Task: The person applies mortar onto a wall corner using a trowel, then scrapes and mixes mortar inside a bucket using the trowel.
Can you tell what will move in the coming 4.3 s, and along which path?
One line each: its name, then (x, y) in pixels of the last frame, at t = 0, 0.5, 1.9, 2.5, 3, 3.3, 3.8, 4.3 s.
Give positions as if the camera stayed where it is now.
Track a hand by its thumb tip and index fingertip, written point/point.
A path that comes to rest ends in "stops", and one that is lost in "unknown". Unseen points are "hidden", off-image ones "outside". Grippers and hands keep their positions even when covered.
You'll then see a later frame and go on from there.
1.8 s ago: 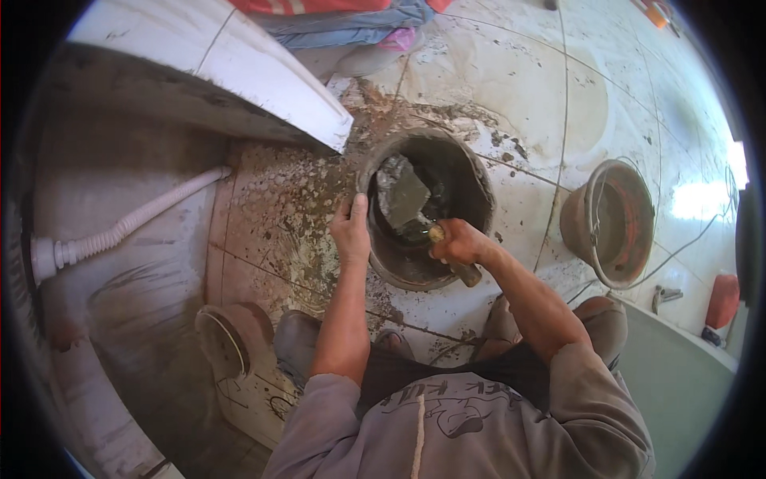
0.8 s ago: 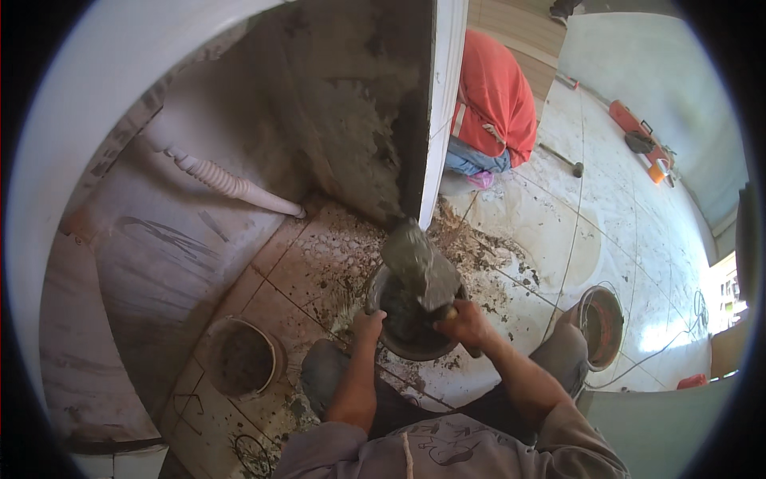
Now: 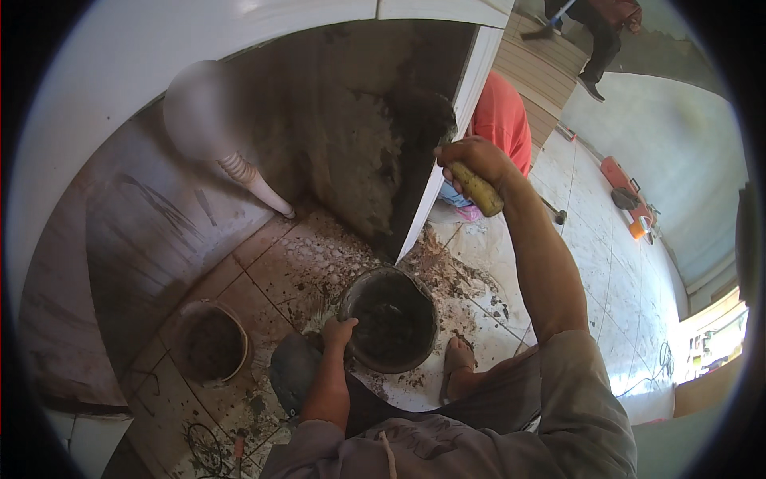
trowel with yellow handle: (443, 146) (453, 135) (439, 129) (422, 183) (465, 157) (480, 151) (504, 146) (427, 185)
right hand: (438, 151)/(443, 163) (453, 132)/(456, 149) (422, 127)/(429, 137) (409, 209)/(424, 202) (446, 183)/(456, 189) (460, 175)/(467, 183) (479, 172)/(491, 179) (415, 212)/(429, 203)

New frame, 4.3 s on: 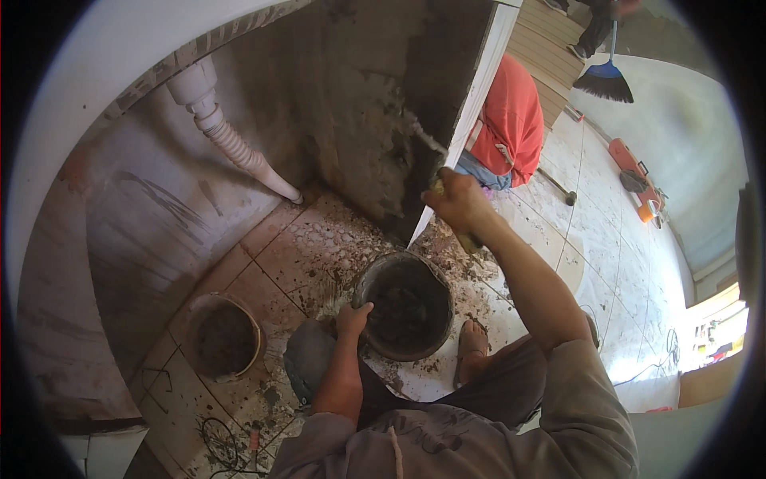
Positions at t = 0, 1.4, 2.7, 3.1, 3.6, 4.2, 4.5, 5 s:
trowel with yellow handle: (440, 168) (516, 106) (529, 116) (454, 291) (427, 324) (416, 324) (447, 312) (457, 145)
dark mortar bucket: (403, 305) (400, 305) (401, 309) (404, 306) (420, 313) (417, 313) (402, 300) (390, 303)
left hand: (372, 304)/(359, 309) (368, 305)/(354, 309) (370, 308)/(349, 310) (375, 290)/(366, 294) (402, 285)/(388, 290) (372, 282)/(370, 310) (333, 281)/(340, 291) (333, 289)/(331, 299)
right hand: (428, 197)/(443, 186) (504, 118)/(501, 132) (509, 122)/(503, 135) (479, 314)/(478, 299) (443, 326)/(443, 325) (444, 331)/(440, 322) (463, 330)/(462, 318) (448, 194)/(449, 189)

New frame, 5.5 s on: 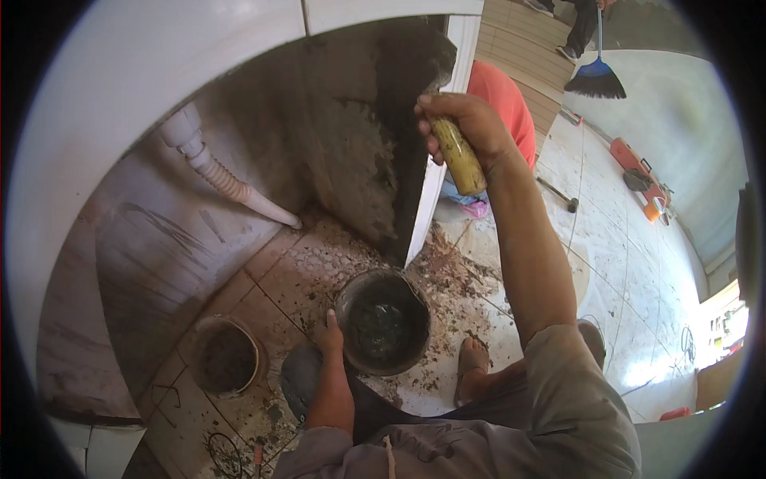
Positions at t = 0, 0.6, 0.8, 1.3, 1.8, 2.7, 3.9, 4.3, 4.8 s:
trowel with yellow handle: (434, 96) (441, 95) (443, 94) (465, 98) (485, 105) (420, 108) (387, 95) (412, 91) (454, 106)
left hand: (331, 310)/(330, 319) (420, 153)/(365, 133) (410, 108)/(363, 90) (420, 107)/(370, 84) (439, 108)/(369, 84) unknown
right hand: (427, 100)/(425, 112) (429, 98)/(427, 113) (433, 98)/(432, 111) (460, 99)/(454, 115) (476, 111)/(468, 125) (401, 112)/(401, 130) (360, 75)/(355, 83) (392, 78)/(383, 89) (438, 94)/(434, 123)

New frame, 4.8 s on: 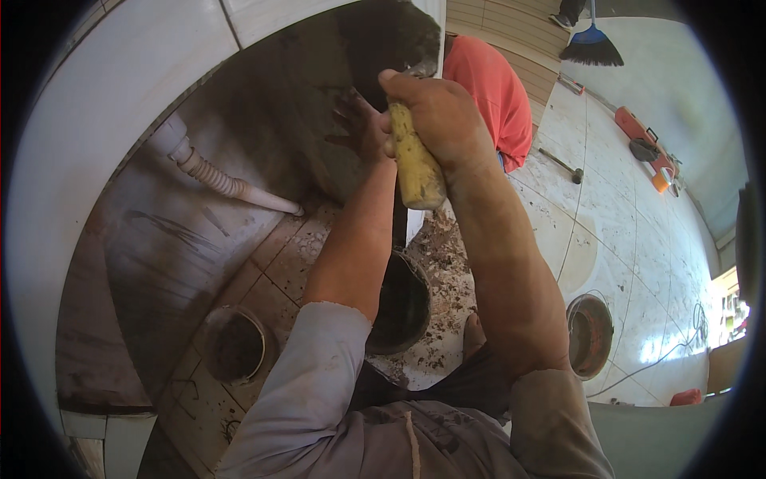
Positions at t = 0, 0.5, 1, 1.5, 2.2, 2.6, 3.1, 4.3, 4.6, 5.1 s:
trowel with yellow handle: (403, 84) (435, 138) (373, 98) (384, 143) (412, 112) (441, 174) (397, 146) (366, 82) (382, 68) (444, 103)
left hand: (390, 117)/(351, 102) (401, 128)/(342, 114) (319, 120)/(259, 126) (409, 39)/(327, 24) (411, 30)/(338, 14) (389, 27)/(319, 14) (265, 174)/(246, 178) (269, 254)/(262, 257) (277, 256)/(269, 258) (292, 264)/(282, 265)
right hand: (384, 74)/(386, 103) (403, 164)/(417, 178) (356, 107)/(354, 118) (357, 97)/(360, 108) (392, 119)/(398, 135) (417, 203)/(424, 205) (387, 172)/(401, 169) (342, 83)/(339, 90) (354, 62)/(362, 76) (423, 104)/(425, 129)

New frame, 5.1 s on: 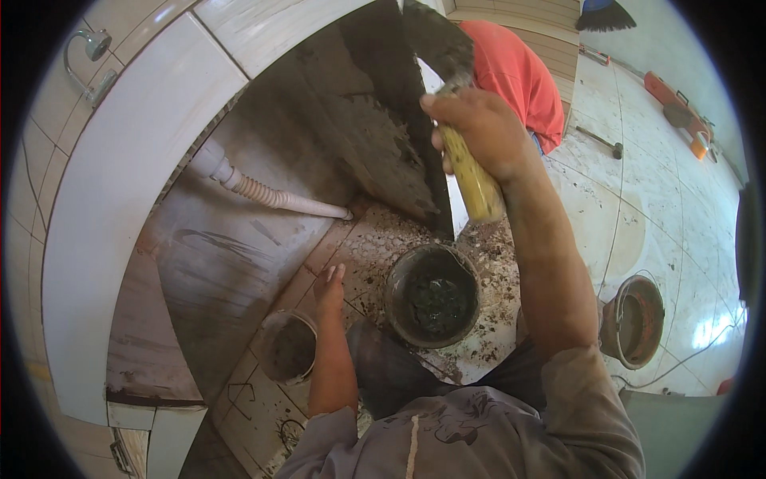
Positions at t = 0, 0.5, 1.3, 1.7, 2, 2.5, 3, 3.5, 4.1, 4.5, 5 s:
trowel with yellow handle: (450, 93) (386, 114) (487, 129) (479, 225) (462, 225) (465, 286) (455, 278) (444, 288) (459, 305) (475, 295) (469, 288)
dark mortar bucket: (432, 296) (432, 296) (432, 296) (432, 296) (432, 296) (429, 293) (442, 285) (448, 282) (451, 295) (433, 300) (409, 287)
left hand: (341, 265)/(333, 267) (360, 275)/(357, 277) (368, 274)/(363, 276) (388, 290)/(379, 292) (388, 293)/(378, 295) (398, 297)/(396, 309) (418, 282)/(410, 286) (429, 276)/(419, 276) (426, 278)/(419, 282) (405, 276)/(401, 284) (362, 277)/(366, 290)
right hand: (429, 99)/(438, 121) (366, 134)/(383, 142) (460, 145)/(474, 155) (478, 265)/(490, 245) (472, 259)/(480, 241) (490, 274)/(487, 264) (467, 267)/(470, 267) (453, 280)/(453, 279) (481, 291)/(477, 287) (493, 291)/(490, 283) (486, 293)/(486, 283)

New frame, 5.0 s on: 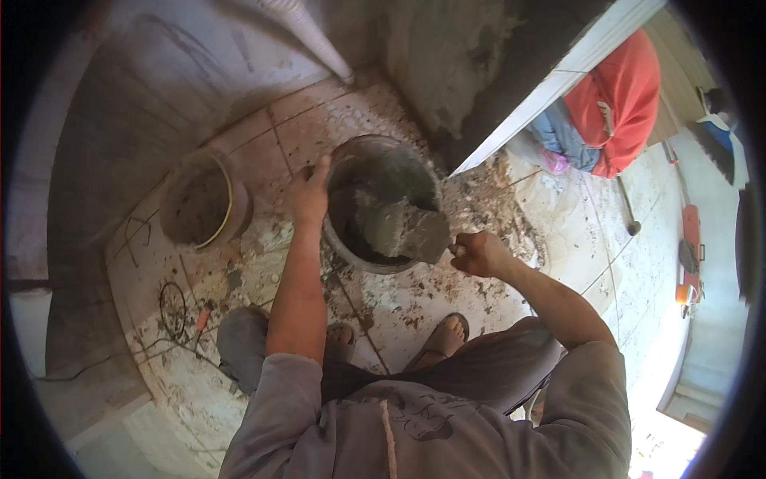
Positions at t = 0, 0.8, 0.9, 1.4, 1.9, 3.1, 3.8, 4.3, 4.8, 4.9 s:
trowel with yellow handle: (440, 243) (450, 174) (449, 172) (467, 160) (435, 166) (456, 162) (446, 182) (457, 180) (477, 180) (485, 182)
dark mortar bucket: (381, 204) (354, 202) (353, 201) (364, 202) (359, 201) (366, 200) stops
left hand: (327, 155)/(321, 174) (296, 166)/(287, 180) (301, 161)/(291, 175) (315, 155)/(304, 168) stops
right hand: (456, 262)/(461, 251) (436, 189)/(437, 195) (437, 184)/(436, 191) (463, 160)/(459, 173) (424, 180)/(428, 186) (447, 170)/(446, 177) (429, 193)/(431, 195) (440, 194)/(441, 198) (458, 193)/(459, 199) (462, 198)/(463, 204)

